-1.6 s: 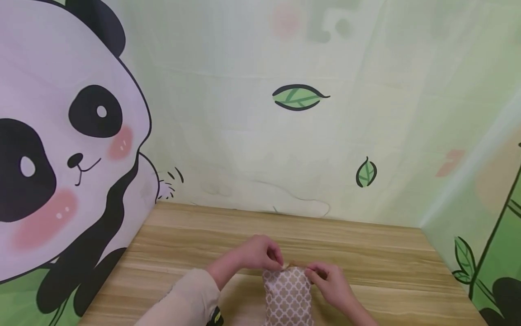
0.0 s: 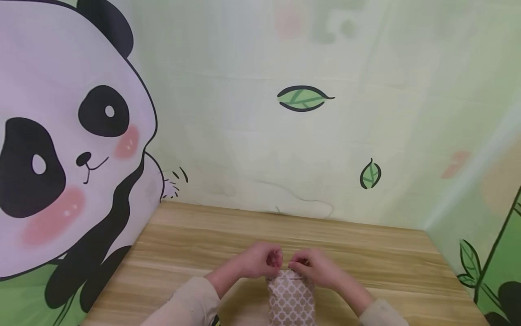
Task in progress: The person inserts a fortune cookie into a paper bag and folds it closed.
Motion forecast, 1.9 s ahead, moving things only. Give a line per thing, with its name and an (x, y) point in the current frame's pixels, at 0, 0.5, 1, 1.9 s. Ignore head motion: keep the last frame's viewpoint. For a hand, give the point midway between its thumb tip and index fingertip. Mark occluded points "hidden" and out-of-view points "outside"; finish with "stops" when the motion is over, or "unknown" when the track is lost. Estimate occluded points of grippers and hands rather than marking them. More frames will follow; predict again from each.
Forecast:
right hand: (286, 258) (280, 263) (285, 264) (294, 273)

